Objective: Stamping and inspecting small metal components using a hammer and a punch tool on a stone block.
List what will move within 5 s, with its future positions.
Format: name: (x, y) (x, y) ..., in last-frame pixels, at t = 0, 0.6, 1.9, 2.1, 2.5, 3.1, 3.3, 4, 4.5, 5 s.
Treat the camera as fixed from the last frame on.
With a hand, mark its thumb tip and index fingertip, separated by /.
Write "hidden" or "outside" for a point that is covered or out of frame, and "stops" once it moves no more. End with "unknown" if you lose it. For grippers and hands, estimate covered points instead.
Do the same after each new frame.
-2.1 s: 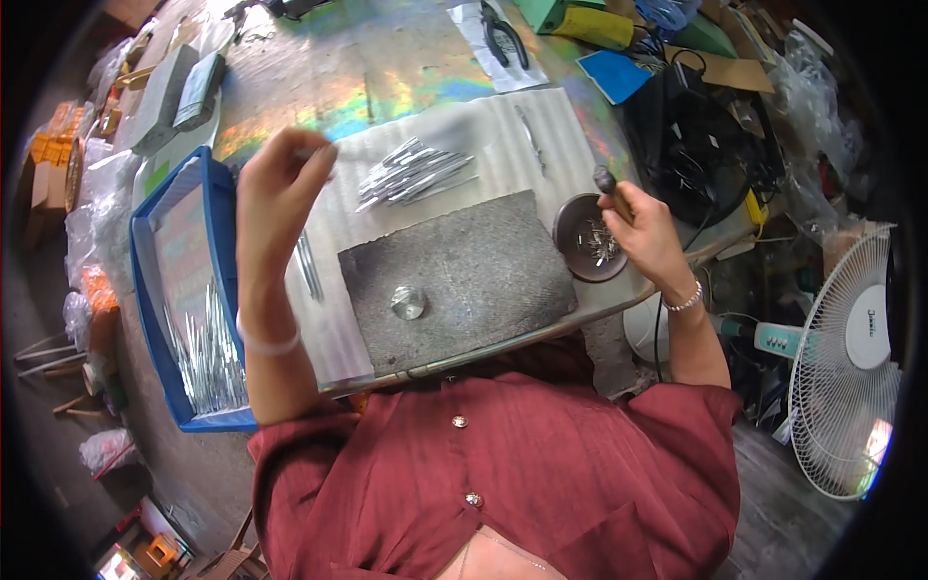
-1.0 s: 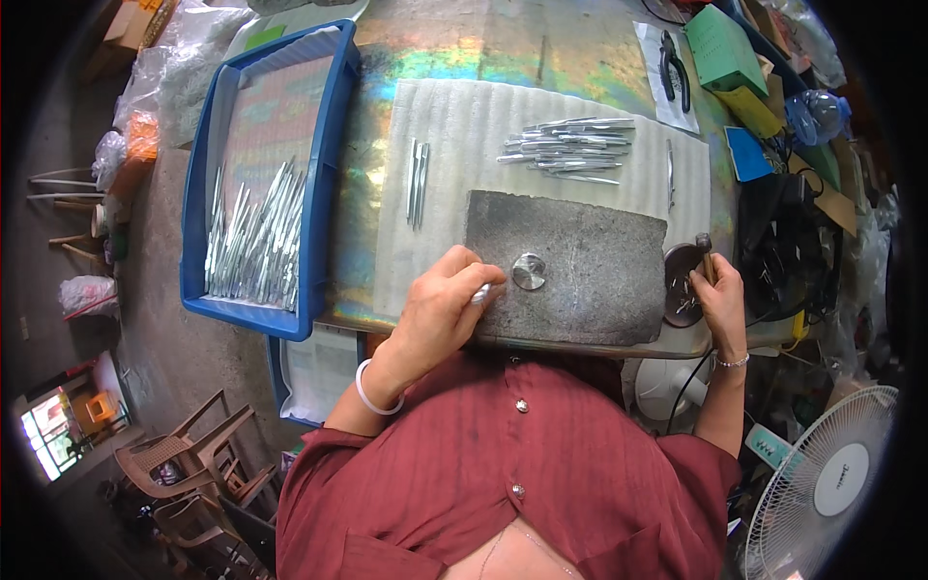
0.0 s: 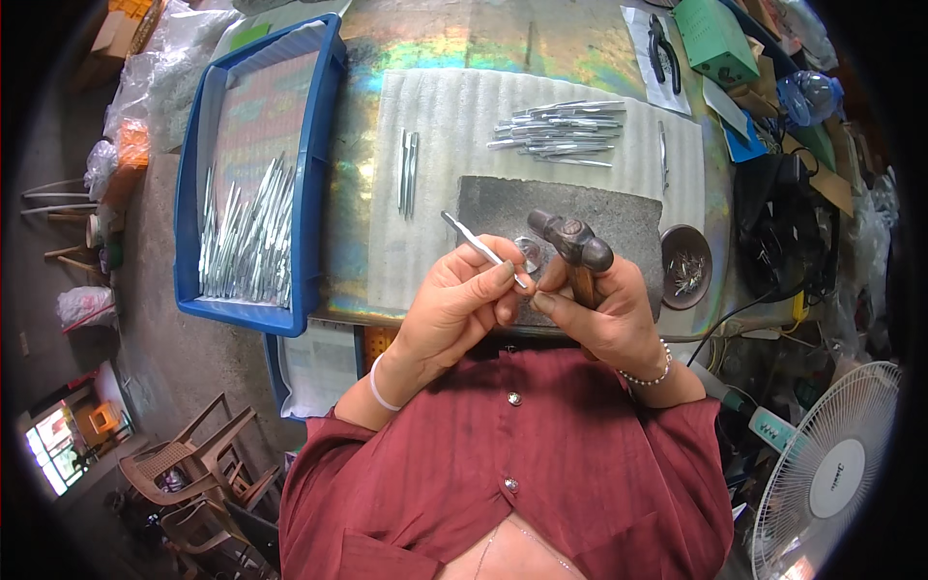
ball-peen hammer with wooden handle: (579, 264) (579, 265) (595, 244) (592, 244) (597, 247) (611, 285) (618, 305) (598, 320) (578, 315) (734, 457)
slim tapered silver metal piece: (481, 248) (454, 266) (469, 258) (469, 258) (506, 284) (541, 282) (543, 279) (539, 276) (540, 274) (549, 281)
left hand: (500, 266)/(514, 257) (513, 293)/(514, 278) (511, 264)/(513, 262) (510, 263)/(512, 261) (507, 271)/(524, 263) (518, 277)/(530, 266) (520, 275)/(531, 266) (524, 274)/(530, 268) (515, 275)/(530, 266) (516, 276)/(527, 270)
right hand: (544, 303)/(547, 288) (539, 300)/(548, 286) (565, 267)/(565, 251) (565, 267)/(564, 250) (580, 273)/(566, 238) (597, 324)/(598, 275) (630, 344)/(619, 285) (627, 354)/(618, 302) (629, 373)/(611, 323) (670, 416)/(687, 372)

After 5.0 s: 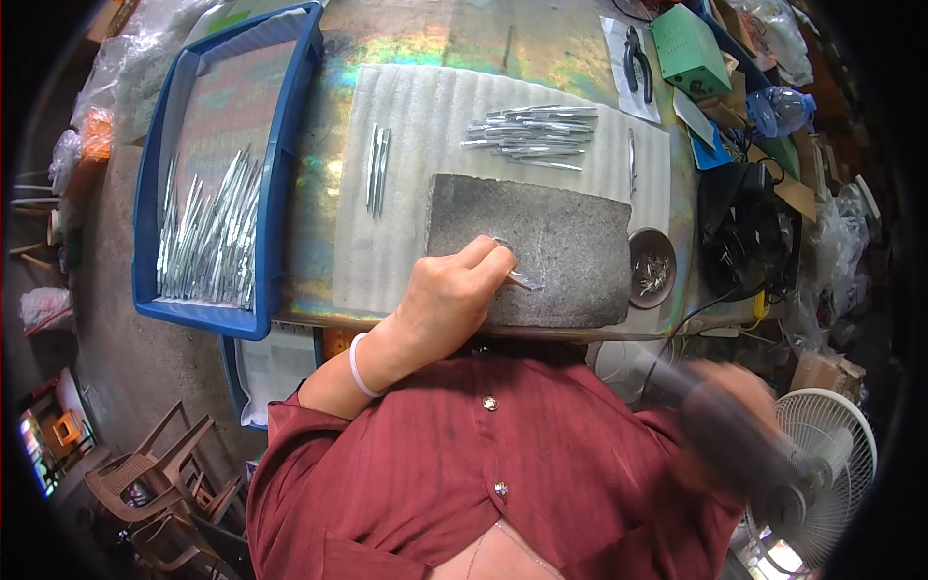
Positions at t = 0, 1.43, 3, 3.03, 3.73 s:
ball-peen hammer with wooden handle: (725, 428) (568, 210) stops
slim tapered silver metal piece: (519, 278) (414, 232) (506, 281) (507, 282) (506, 319)
silver compass leg with screw: (632, 161) (626, 144) (529, 271) (529, 271) (512, 311)
left hand: (486, 274)/(498, 268) (447, 253)/(452, 228) (505, 298)/(507, 287) (506, 298)/(507, 287) (521, 289)/(515, 289)
right hand: (652, 401)/(668, 356) (624, 157)/(633, 139) (512, 289)/(521, 273) (511, 290)/(522, 273) (528, 240)/(535, 260)

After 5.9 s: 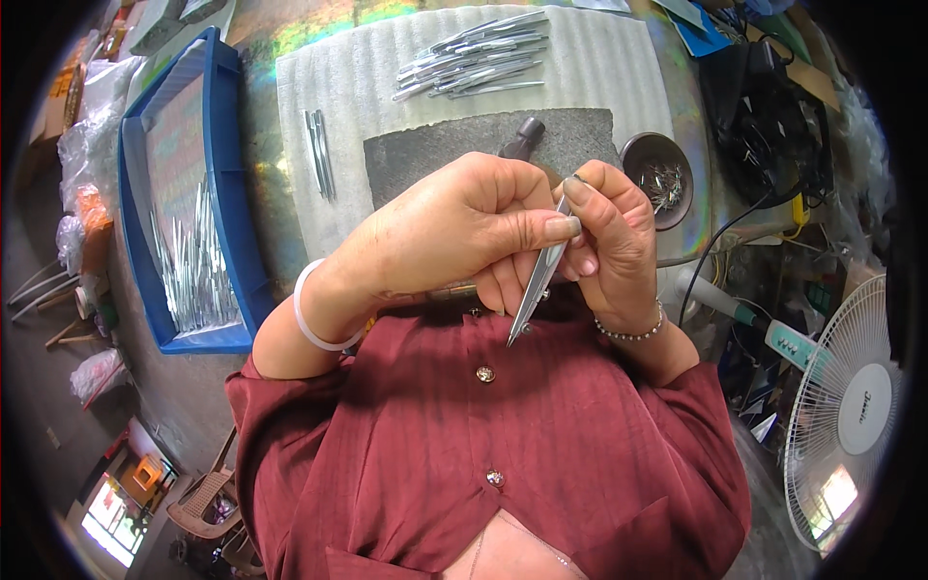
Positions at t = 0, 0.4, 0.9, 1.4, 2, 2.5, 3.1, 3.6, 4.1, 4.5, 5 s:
ball-peen hammer with wooden handle: (522, 142) (522, 142) (522, 142) (522, 142) (522, 142) (522, 142) (522, 142) (546, 176) (545, 190) (554, 185) (546, 192)
slim tapered silver metal piece: (539, 270) (535, 265) (540, 262) (533, 253) (515, 280) (449, 223) (381, 239) (397, 208) stops
silver compass leg with screw: (551, 264) (547, 258) (553, 255) (545, 247) (526, 272) (617, 153) (594, 58) stops
left hand: (569, 219)/(546, 245) (574, 207)/(544, 239) (588, 211)/(555, 239) (567, 195)/(545, 226) (521, 245)/(523, 243) (464, 247)/(445, 228) (410, 241)/(404, 230) (434, 221)/(434, 209) (440, 220)/(438, 208) unknown
right hand: (577, 181)/(581, 209) (584, 175)/(584, 206) (590, 178)/(588, 203) (574, 169)/(577, 198) (531, 181)/(538, 208) (627, 68)/(610, 85) (576, 127)/(577, 94) (577, 217)/(567, 161) (580, 220)/(559, 174) (575, 231)/(558, 185) (566, 233)/(549, 180)

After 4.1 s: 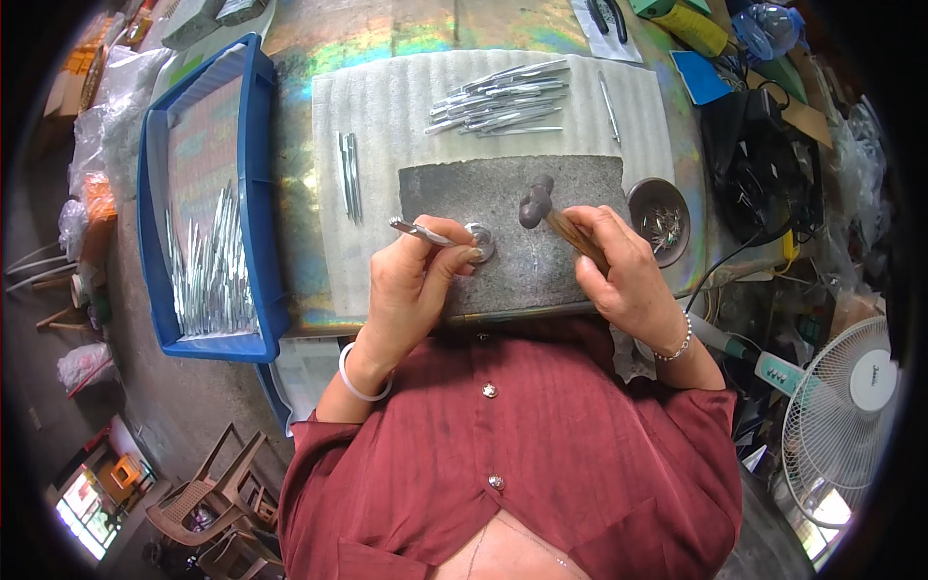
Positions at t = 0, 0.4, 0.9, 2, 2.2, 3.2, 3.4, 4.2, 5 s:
ball-peen hammer with wooden handle: (566, 229) (575, 225) (568, 231) (529, 327) (546, 333) (532, 189) stops
slim tapered silver metal piece: (429, 236) (430, 237) (432, 238) (497, 266) (497, 266) (406, 214) (415, 233) (497, 241) (496, 301)
silver compass leg with screw: (609, 107) (609, 107) (609, 107) (609, 107) (609, 107) (609, 107) (606, 90) (537, 234) (506, 293)
right hand: (591, 256)/(575, 215) (587, 266)/(574, 225) (581, 267)/(569, 220) (593, 332)/(575, 281) (607, 342)/(592, 276) (616, 148)/(618, 119) (605, 100)/(612, 80) (524, 245)/(518, 232) (506, 246)/(512, 247)

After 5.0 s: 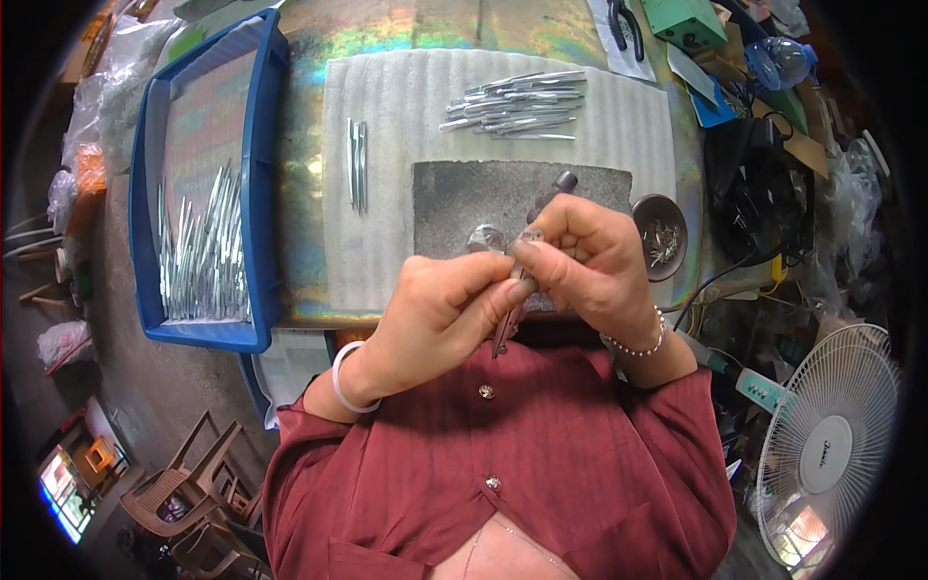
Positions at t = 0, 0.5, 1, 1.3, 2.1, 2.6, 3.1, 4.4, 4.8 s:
slim tapered silver metal piece: (509, 304) (512, 299) (515, 313) (517, 304) (523, 295) (527, 264) (412, 240) (501, 307) (508, 297)
silver compass leg with screw: (519, 297) (522, 301) (523, 311) (525, 300) (533, 292) (548, 264) (637, 127) stops
left hand: (522, 288)/(521, 283) (527, 285)/(528, 287) (526, 275)/(520, 296) (534, 263)/(524, 288) (549, 261)/(528, 285) (539, 253)/(524, 270) (385, 225)/(396, 211) (505, 321)/(501, 323) (511, 316)/(509, 315)
right hand: (526, 250)/(530, 252) (537, 258)/(539, 261) (529, 234)/(536, 256) (533, 220)/(541, 244) (544, 216)/(550, 240) (572, 188)/(572, 209) (622, 105)/(620, 83) (499, 260)/(497, 274) (502, 254)/(499, 264)

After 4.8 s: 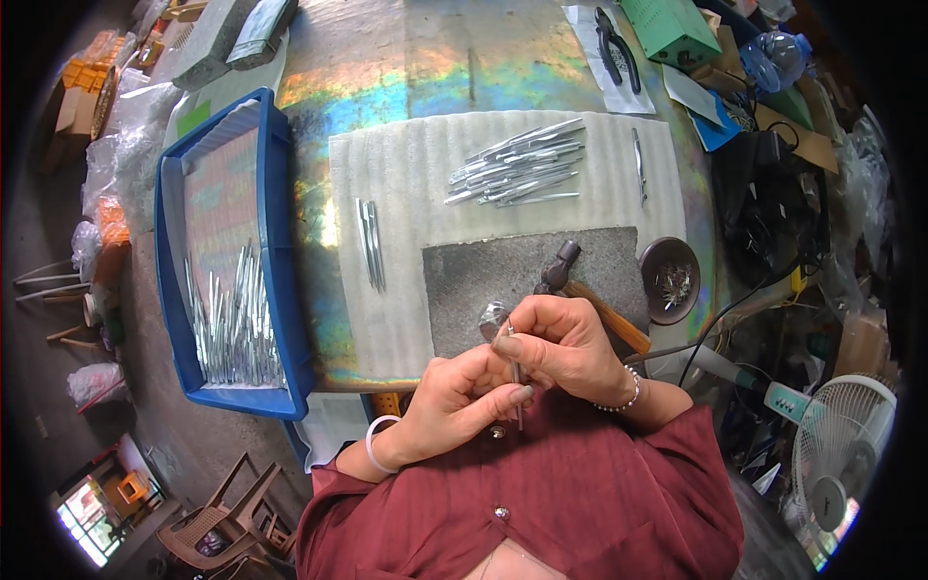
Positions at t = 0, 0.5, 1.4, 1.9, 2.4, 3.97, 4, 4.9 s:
slim tapered silver metal piece: (516, 374) (517, 377) (516, 361) (508, 374) (503, 346) (504, 337) (504, 335) hidden
left hand: (520, 389)/(520, 387) (519, 387)/(519, 386) (521, 390)/(494, 390) (513, 389)/(499, 390) (486, 373)/(490, 362) outside outside outside

